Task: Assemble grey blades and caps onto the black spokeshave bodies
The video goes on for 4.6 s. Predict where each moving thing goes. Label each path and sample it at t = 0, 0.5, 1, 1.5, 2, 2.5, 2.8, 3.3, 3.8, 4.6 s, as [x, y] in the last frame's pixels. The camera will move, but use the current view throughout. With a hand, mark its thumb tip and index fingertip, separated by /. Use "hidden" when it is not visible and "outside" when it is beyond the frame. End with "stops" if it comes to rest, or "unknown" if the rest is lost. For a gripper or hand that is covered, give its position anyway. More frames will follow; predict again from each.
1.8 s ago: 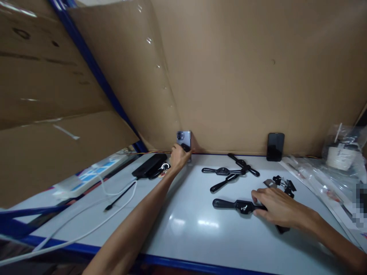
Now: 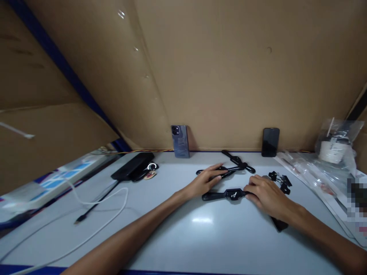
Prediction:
black spokeshave with fitted cap: [234, 195] [232, 194] [227, 206] [227, 203] [227, 203] [226, 206] [227, 205] [227, 205] [190, 167] [190, 170]
black spokeshave body: [224, 174] [232, 175] [240, 190] [243, 192] [244, 193] [237, 196] [238, 192] [257, 184] [252, 186] [238, 192]
black spokeshave body: [220, 170] [228, 169] stops
left hand: [222, 178]/[230, 172] [234, 205]/[240, 187] [229, 219]/[243, 218] [222, 183]/[226, 180] [226, 192]/[232, 186] [225, 193]/[232, 193] [227, 195]/[234, 191] [232, 216]/[237, 199] [200, 164]/[200, 161] [230, 203]/[238, 195]
right hand: [247, 194]/[245, 196] [261, 170]/[258, 172] [266, 167]/[263, 166] [252, 180]/[249, 175] [254, 184]/[250, 179] [244, 208]/[242, 202] [246, 203]/[244, 199] [261, 182]/[263, 186] [261, 189]/[257, 190] [272, 211]/[270, 208]

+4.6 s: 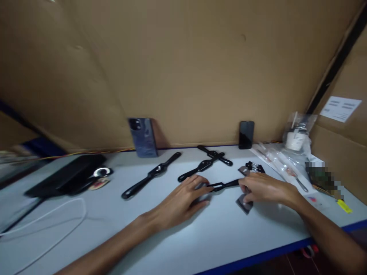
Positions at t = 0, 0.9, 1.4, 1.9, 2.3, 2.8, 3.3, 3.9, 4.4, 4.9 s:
black spokeshave body: [216, 187] [216, 189] [216, 191] [214, 191] [218, 194] stops
grey slotted blade: [244, 170] [244, 170] [244, 170] [249, 169] [228, 176] [216, 183] [220, 185] [217, 198] stops
right hand: [249, 199]/[247, 196] [251, 176]/[242, 167] [257, 165]/[250, 158] [251, 176]/[245, 166] [231, 171]/[231, 171] [220, 185]/[220, 179] [218, 188]/[216, 185] [223, 187]/[219, 186] [232, 171]/[228, 172] [255, 189]/[250, 180]

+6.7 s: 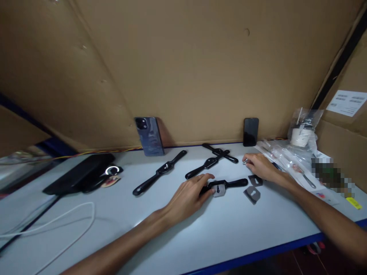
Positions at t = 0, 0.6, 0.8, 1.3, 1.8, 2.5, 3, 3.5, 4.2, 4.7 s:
black spokeshave cap: [263, 164] [263, 164] [263, 164] [263, 164] [263, 164] [263, 164] [262, 165] [255, 158] [219, 189] [220, 191]
right hand: [248, 164]/[243, 163] [259, 149]/[254, 149] [261, 148]/[256, 148] [267, 149]/[262, 150] [273, 155]/[269, 156] [275, 165]/[270, 165] [269, 173]/[266, 166] [253, 160]/[250, 157] [223, 184]/[213, 187] [258, 149]/[251, 151]

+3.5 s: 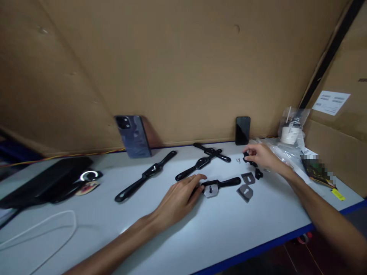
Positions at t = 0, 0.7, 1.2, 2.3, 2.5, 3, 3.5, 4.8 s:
black spokeshave cap: [247, 157] [212, 189] [213, 192] stops
silver thumbscrew: [268, 170] [268, 170] [268, 170] [242, 188] [236, 193] [231, 194] [218, 186] hidden
right hand: [246, 159]/[242, 155] [216, 184]/[205, 187] [250, 147]/[244, 150] [247, 169]/[234, 170] [244, 189]/[219, 195] [246, 192]/[216, 195] [228, 185]/[209, 178] [219, 189]/[209, 194]

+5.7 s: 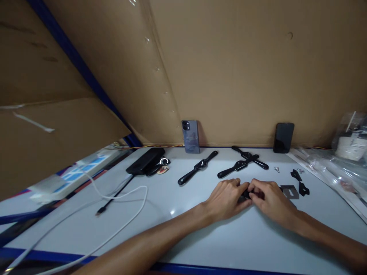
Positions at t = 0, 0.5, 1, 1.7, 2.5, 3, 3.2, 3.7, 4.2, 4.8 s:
right hand: [254, 194]/[250, 197] [252, 196]/[251, 198] [253, 196]/[249, 196] [251, 195]/[253, 197] [251, 188]/[255, 197] [256, 197]/[252, 190] [256, 197]/[250, 189] [249, 198]/[245, 191] [250, 195]/[252, 200] [249, 196]/[247, 198]

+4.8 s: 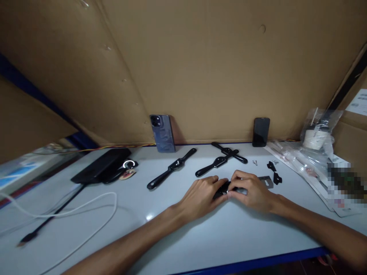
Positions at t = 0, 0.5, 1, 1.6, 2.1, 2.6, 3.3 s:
left hand: [227, 193]/[226, 185] [228, 194]/[225, 187] [228, 195]/[225, 186] [228, 195]/[226, 185] [228, 195]/[225, 184] [230, 198]/[226, 183] [146, 165]/[141, 160]
right hand: [228, 192]/[226, 193] [230, 190]/[224, 190] [232, 189]/[224, 191] [235, 188]/[229, 192] [235, 193]/[230, 184] [234, 192]/[232, 185] [234, 193]/[232, 187]

